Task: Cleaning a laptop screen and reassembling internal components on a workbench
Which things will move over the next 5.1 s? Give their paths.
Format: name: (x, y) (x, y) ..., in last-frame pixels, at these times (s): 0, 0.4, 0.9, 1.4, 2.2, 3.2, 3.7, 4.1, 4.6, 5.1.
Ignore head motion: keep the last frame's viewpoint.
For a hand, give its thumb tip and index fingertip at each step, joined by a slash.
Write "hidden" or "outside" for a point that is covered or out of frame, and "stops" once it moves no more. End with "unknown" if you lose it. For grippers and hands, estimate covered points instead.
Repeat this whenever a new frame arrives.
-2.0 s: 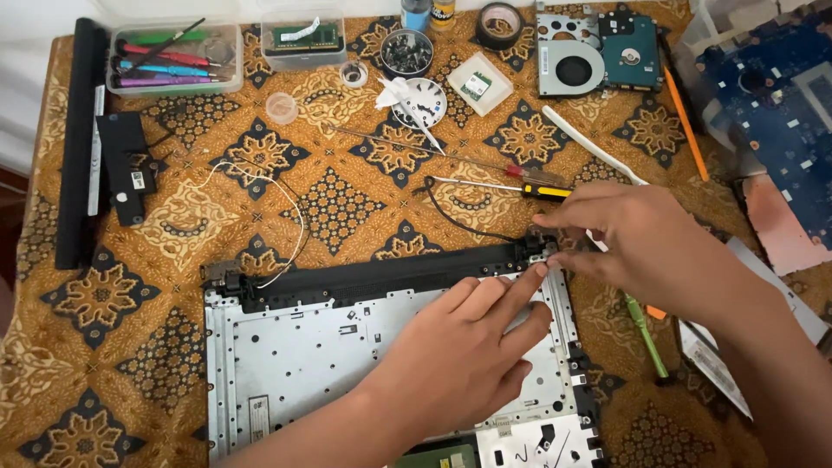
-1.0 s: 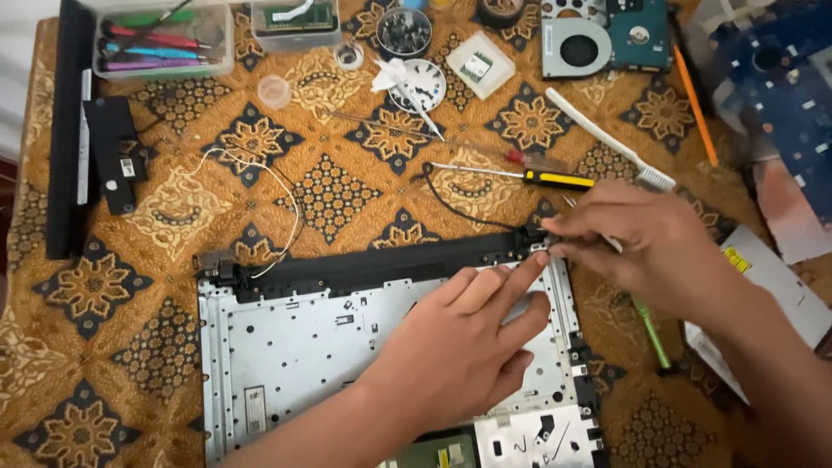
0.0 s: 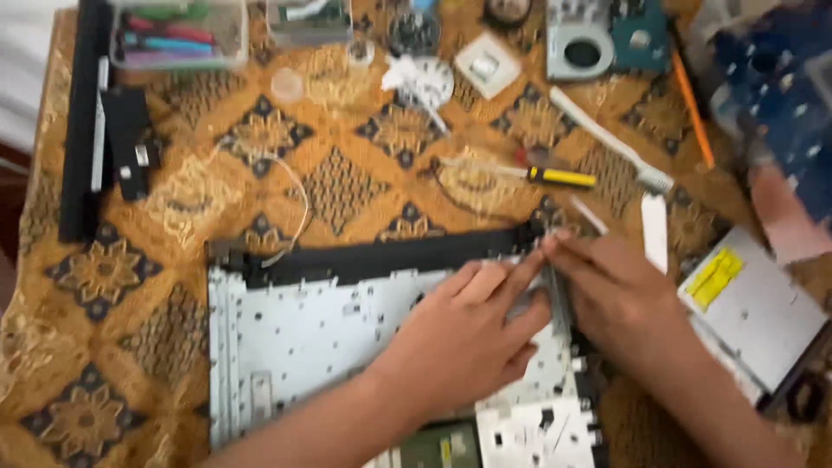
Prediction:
left hand: (531, 344)/(539, 300) (533, 343)/(542, 293) (534, 342)/(539, 292) (539, 320)/(539, 293) (536, 312)/(543, 284) (489, 272)/(485, 243) (485, 276)/(492, 242) (492, 258)/(497, 237) (496, 247)/(498, 232) (497, 241)/(498, 233)
right hand: (559, 279)/(548, 245) (562, 279)/(549, 249) (577, 269)/(551, 248) (580, 277)/(560, 248) (574, 285)/(572, 261) (566, 272)/(555, 235) (569, 271)/(555, 242) (565, 272)/(555, 245) (558, 259)/(554, 237) (556, 254)/(554, 231)

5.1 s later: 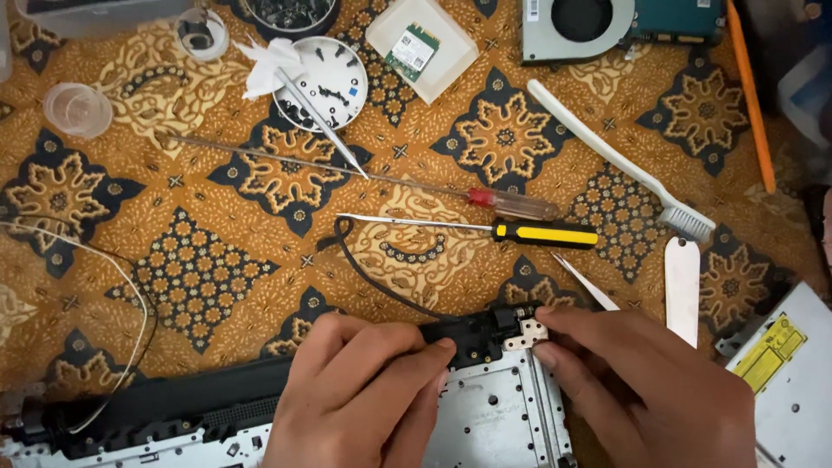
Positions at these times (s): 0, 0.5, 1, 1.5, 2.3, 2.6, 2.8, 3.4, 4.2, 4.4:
small clear plastic cup: (78, 110) (78, 110) (78, 110) (78, 110) (78, 110) (78, 110) (78, 110) (93, 106) (173, 289) (176, 284)
green precision screwdriver: hidden hidden outside outside outside outside outside (685, 420) (714, 334) (722, 311)
left hand: (450, 363)/(452, 346) (447, 365)/(452, 348) (443, 394)/(458, 358) outside outside outside outside (98, 143)/(15, 63) (149, 345)/(113, 272) (133, 336)/(91, 249)
right hand: (544, 348)/(542, 312) (543, 346)/(542, 311) (605, 338)/(609, 307) (603, 344)/(614, 322) (618, 318)/(626, 284) (633, 299)/(637, 276) (625, 299)/(638, 272) (675, 344)/(682, 298) (660, 310)/(671, 276) (650, 306)/(669, 280)

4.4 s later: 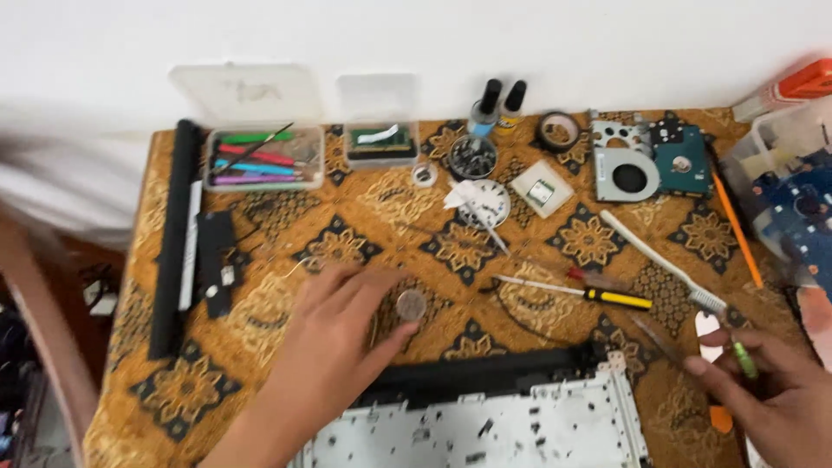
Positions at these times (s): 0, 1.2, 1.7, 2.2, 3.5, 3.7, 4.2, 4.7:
green precision screwdriver: (742, 358) (729, 362) hidden hidden outside (830, 366) (765, 356) (715, 334)
left hand: (409, 326)/(406, 277) (303, 314)/(298, 328) (120, 328)/(197, 332) (133, 327)/(214, 336) (172, 337)/(180, 337) (184, 336)/(187, 332) (152, 316)/(214, 340) (170, 309)/(231, 335)
right hand: (693, 362)/(705, 344) (685, 364)/(692, 376) unknown

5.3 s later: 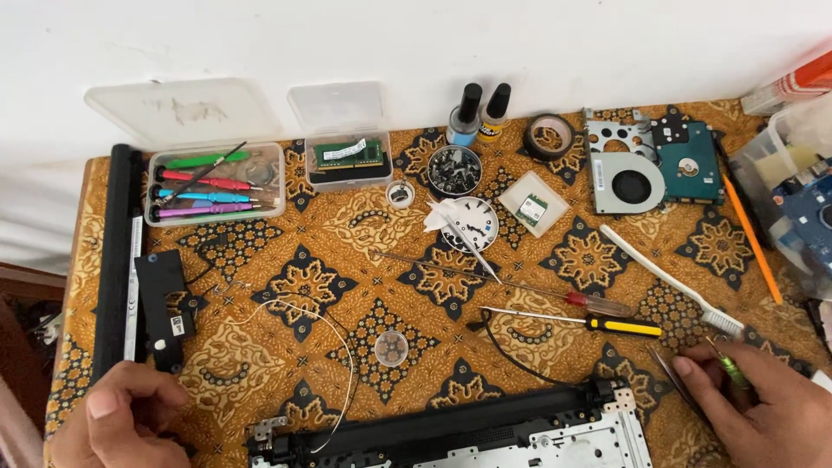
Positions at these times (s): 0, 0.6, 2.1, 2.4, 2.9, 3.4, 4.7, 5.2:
green precision screwdriver: (733, 372) (734, 373) (734, 367) (735, 372) (734, 370) (755, 380) (688, 246) (669, 254)
long screwdriver with clear red handle: (538, 290) (538, 290) (538, 290) (538, 290) (538, 290) (538, 290) hidden (611, 233)
right hand: (684, 359)/(686, 359) (683, 362)/(685, 359) (681, 363)/(686, 362) (683, 364)/(688, 364) (683, 367)/(691, 361) (692, 357)/(695, 348) (638, 246)/(632, 227) (644, 263)/(641, 244)

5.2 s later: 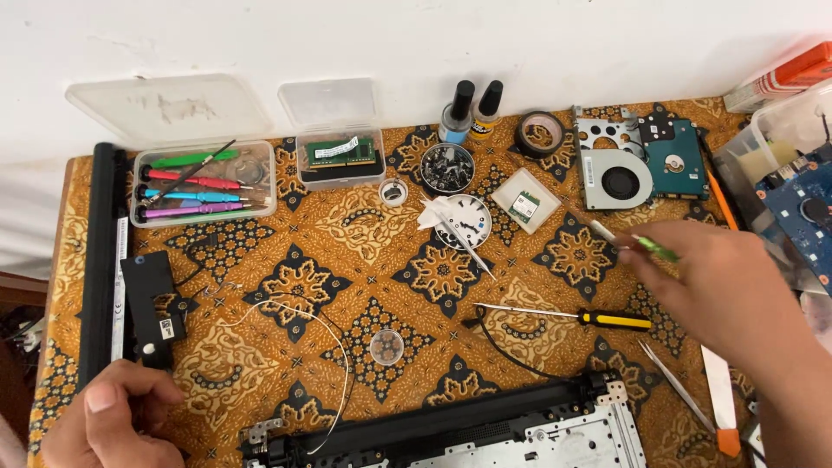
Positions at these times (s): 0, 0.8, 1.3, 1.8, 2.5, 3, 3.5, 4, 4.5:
green precision screwdriver: (654, 248) (518, 269) (477, 310) (556, 279) (535, 279) (520, 292) (595, 305) (654, 278) (537, 345)
long screwdriver with clear red handle: (598, 229) (564, 228) stops
yellow and black screwdriver: (581, 317) (581, 317) (581, 317) (581, 317) (581, 317) (581, 317) (564, 320) (643, 311) (637, 300)
left hand: (94, 382)/(179, 399) (98, 379)/(185, 397) (97, 386)/(190, 399) (103, 383)/(192, 400) (117, 368)/(193, 390) (113, 369)/(191, 392) (105, 376)/(188, 402) (102, 374)/(188, 396) (109, 375)/(194, 393)
right hand: (630, 257)/(626, 238) (492, 283)/(487, 267) (458, 320)/(458, 306) (523, 302)/(520, 279) (506, 301)/(504, 289) (489, 318)/(474, 294) (582, 325)/(585, 328) (638, 313)/(643, 308) (534, 381)/(551, 358)

